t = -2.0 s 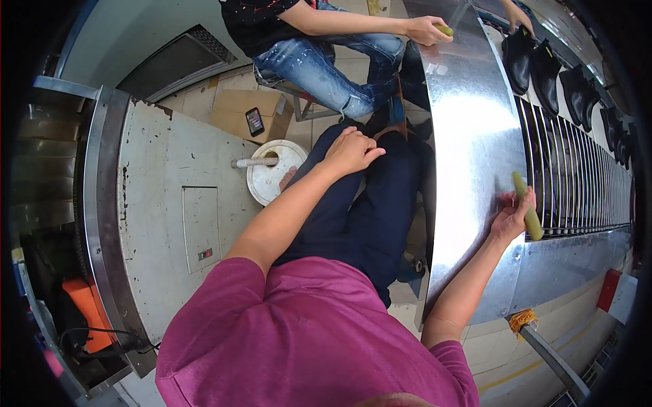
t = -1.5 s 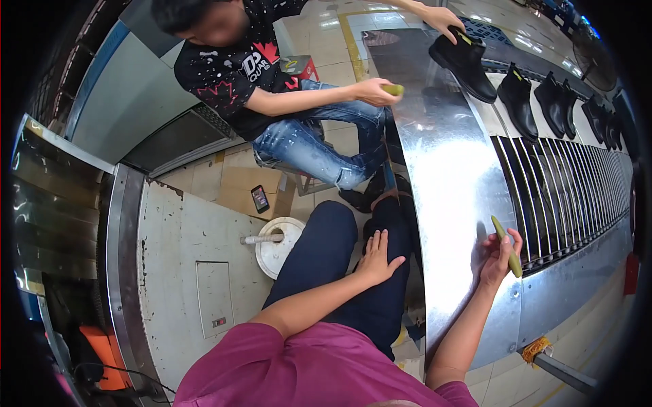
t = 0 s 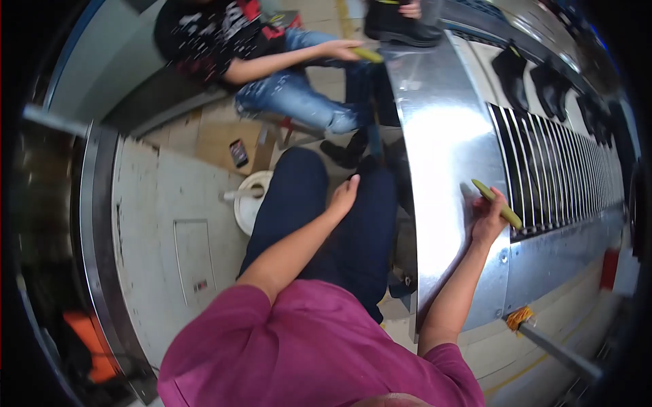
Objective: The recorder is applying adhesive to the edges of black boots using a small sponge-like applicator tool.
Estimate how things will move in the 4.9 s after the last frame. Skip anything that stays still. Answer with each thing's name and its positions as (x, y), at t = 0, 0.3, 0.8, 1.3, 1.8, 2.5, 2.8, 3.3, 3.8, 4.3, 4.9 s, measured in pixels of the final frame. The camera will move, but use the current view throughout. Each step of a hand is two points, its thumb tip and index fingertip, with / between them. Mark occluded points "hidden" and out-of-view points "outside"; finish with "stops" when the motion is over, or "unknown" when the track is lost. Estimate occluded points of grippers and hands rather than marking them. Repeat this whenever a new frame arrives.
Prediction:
olive-green applicator tool: (497, 203) (497, 208) (493, 211) (495, 212) (494, 212) (484, 211) (479, 212) (474, 212) (467, 214) (473, 213) (485, 211)
black ankle boot: (511, 76) (511, 76) (511, 76) (511, 76) (511, 76) (511, 76) (511, 76) (511, 76) (487, 67) (508, 79) (433, 140)
left hand: (356, 174)/(356, 186) (385, 186)/(376, 169) (397, 203)/(396, 186) unknown
right hand: (499, 195)/(493, 188) (497, 193)/(491, 187) (512, 201)/(491, 188) (519, 210)/(489, 191) (518, 211)/(492, 191) (497, 201)/(481, 192) (492, 200)/(476, 194) (476, 198)/(466, 196) (464, 204)/(460, 205) (471, 199)/(463, 196) (489, 194)/(484, 186)

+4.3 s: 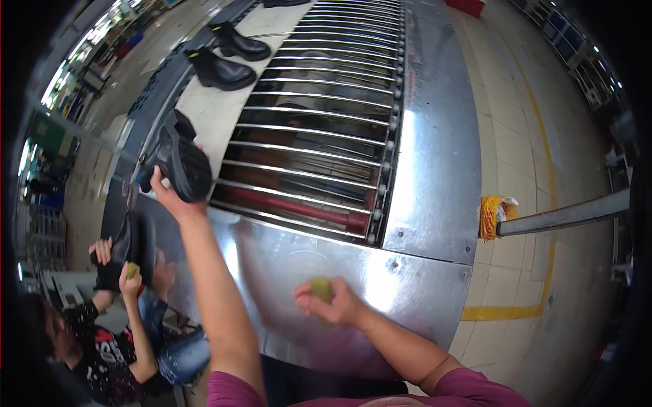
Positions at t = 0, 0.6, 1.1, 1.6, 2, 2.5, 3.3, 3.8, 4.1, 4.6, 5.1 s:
olive-green applicator tool: (321, 295) (324, 280) (220, 273) (168, 264) (179, 273) (405, 281) (412, 341) (420, 328) (436, 318) (415, 329) (405, 333)
black ankle boot: (177, 158) (227, 316) (229, 320) (231, 319) (229, 318) (231, 312) (224, 312) (220, 292) (234, 310) (230, 297) (225, 293)
left hand: (156, 168)/(179, 144) (217, 324)/(225, 299) (232, 323)/(225, 308) (235, 322)/(234, 309) (229, 321)/(229, 310) (221, 317)/(218, 303) (199, 318)/(216, 297) (202, 298)/(225, 283) (218, 314)/(236, 295) (207, 308)/(218, 286) (202, 306)/(211, 281)
right hand: (300, 301)/(297, 298) (301, 275)/(296, 259) (188, 263)/(192, 247) (151, 266)/(164, 267) (158, 264)/(176, 274) (381, 277)/(384, 274) (400, 346)/(402, 340) (407, 335)/(412, 319) (427, 332)/(426, 311) (403, 338)/(406, 317) (410, 337)/(406, 318)

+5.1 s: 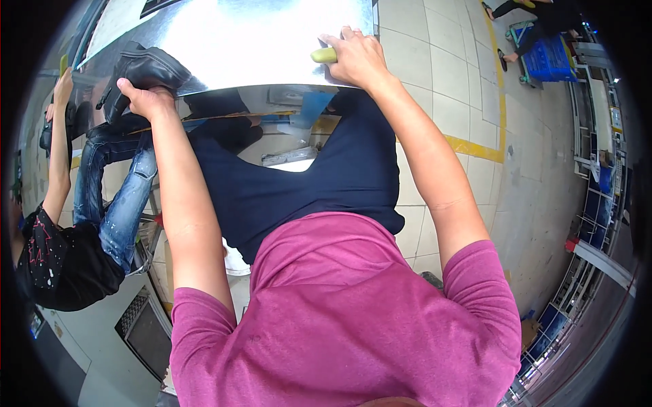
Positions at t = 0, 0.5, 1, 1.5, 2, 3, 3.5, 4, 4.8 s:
olive-green applicator tool: (328, 55) (290, 178) (274, 165) (272, 180) (272, 155) (256, 154) (247, 153) (280, 131) outside
black ankle boot: (143, 73) (145, 78) (154, 79) (149, 90) (152, 74) (149, 78) (150, 74) (182, 52) (251, 29)
left hand: (120, 81)/(132, 73) (121, 84)/(129, 70) (126, 82)/(137, 72) (117, 107)/(145, 78) (129, 79)/(143, 63) (125, 87)/(141, 77) (129, 87)/(145, 75) (165, 47)/(174, 49) (223, 31)/(226, 26)
right hand: (335, 58)/(323, 37) (291, 183)/(281, 173) (275, 168)/(274, 163) (274, 182)/(278, 180) (275, 159)/(280, 157) (277, 171)/(285, 165) (257, 158)/(255, 154) (263, 144)/(257, 123) outside

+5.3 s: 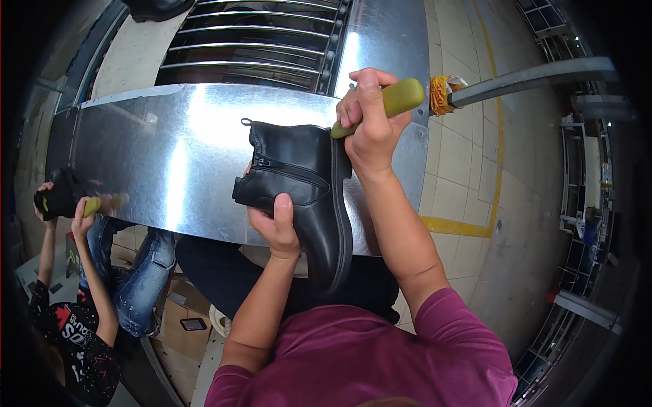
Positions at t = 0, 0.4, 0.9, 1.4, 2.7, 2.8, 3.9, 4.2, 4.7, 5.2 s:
olive-green applicator tool: (378, 108) (396, 155) (395, 177) (384, 157) (325, 94) (323, 91) (337, 189) (341, 255) (307, 271) (307, 240)
black ankle boot: (303, 193) (311, 192) (308, 197) (329, 203) (266, 206) (266, 208) (266, 205) (290, 204) (278, 203) (272, 232)
left hand: (279, 196)/(271, 172) (298, 199)/(268, 165) (282, 193)/(285, 163) (348, 226)/(276, 167) (273, 223)/(266, 197) (277, 223)/(271, 198) (268, 200)/(272, 179) (282, 194)/(277, 170) (289, 188)/(283, 166) (260, 169)/(283, 160)
right hand: (371, 74)/(356, 77) (406, 130)/(383, 130) (403, 152)/(379, 155) (375, 129)/(360, 142) (302, 67)/(308, 81) (302, 66)/(309, 79) (301, 186)/(308, 198) (297, 253)/(313, 252) (282, 250)/(292, 249) (278, 229)/(276, 220)

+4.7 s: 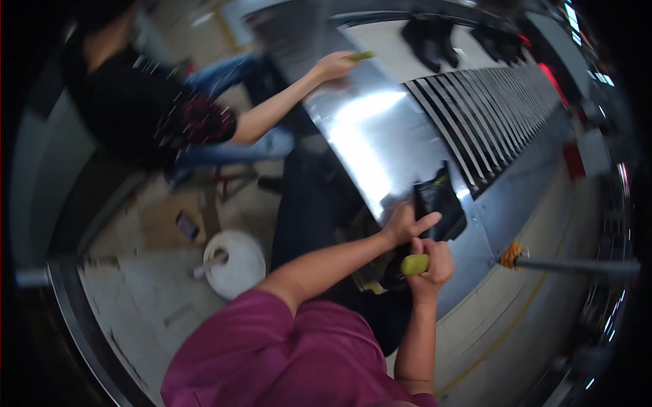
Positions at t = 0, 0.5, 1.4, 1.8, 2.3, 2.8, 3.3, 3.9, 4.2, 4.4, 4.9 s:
olive-green applicator tool: (417, 265) (438, 248) (427, 259) (422, 253) (431, 263) (434, 260) (438, 259) (441, 252) (443, 256) (432, 260) (430, 261)
black ankle boot: (433, 219) (430, 225) (447, 231) (443, 209) (445, 222) (443, 223) (438, 228) stops
left hand: (439, 219)/(435, 208) (438, 196)/(438, 205) (372, 68)/(369, 50) (427, 215)/(432, 188) (439, 227)/(444, 196) (441, 226)/(446, 196) (435, 203)/(431, 169) unknown
right hand: (418, 240)/(425, 245) (430, 229)/(436, 223) (430, 241)/(452, 228) (427, 237)/(458, 229) (428, 242)/(456, 233) (433, 242)/(458, 233) (437, 241)/(459, 233) (442, 236)/(461, 228) (444, 238)/(459, 229) (433, 240)/(450, 229) (434, 243)/(454, 237)

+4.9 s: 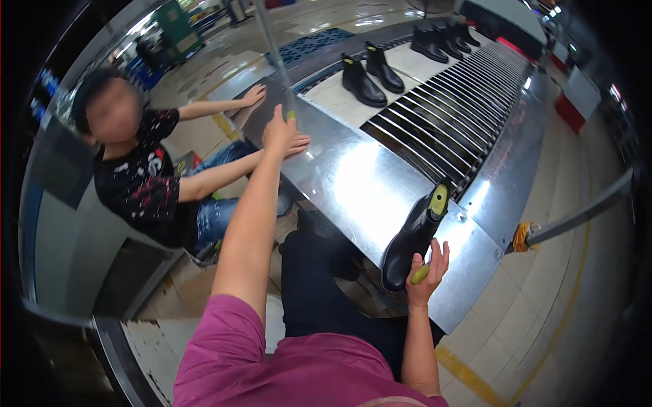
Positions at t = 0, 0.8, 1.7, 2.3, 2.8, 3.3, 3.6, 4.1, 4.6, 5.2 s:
olive-green applicator tool: (422, 273) (411, 275) (414, 271) (424, 266) (414, 265) (408, 267) (407, 260) (411, 279) (417, 275) (420, 275)
black ankle boot: (414, 236) (425, 229) (423, 231) (423, 231) (423, 231) (423, 231) (423, 231) (423, 231) (423, 231) (417, 227)
left hand: (305, 123)/(293, 116) (438, 245)/(425, 203) (105, 326)/(43, 254) (191, 346)/(156, 335) (293, 289)/(283, 283) (341, 281)/(337, 248) (401, 288)/(416, 245) (191, 234)/(137, 157) (367, 171)/(368, 154) (435, 225)/(425, 207)
right hand: (420, 255)/(437, 243) (414, 256)/(436, 243) (412, 252)/(437, 239) (422, 248)/(445, 235) (414, 250)/(441, 239) (409, 253)/(438, 242) (407, 245)/(436, 233) (409, 258)/(433, 246) stops

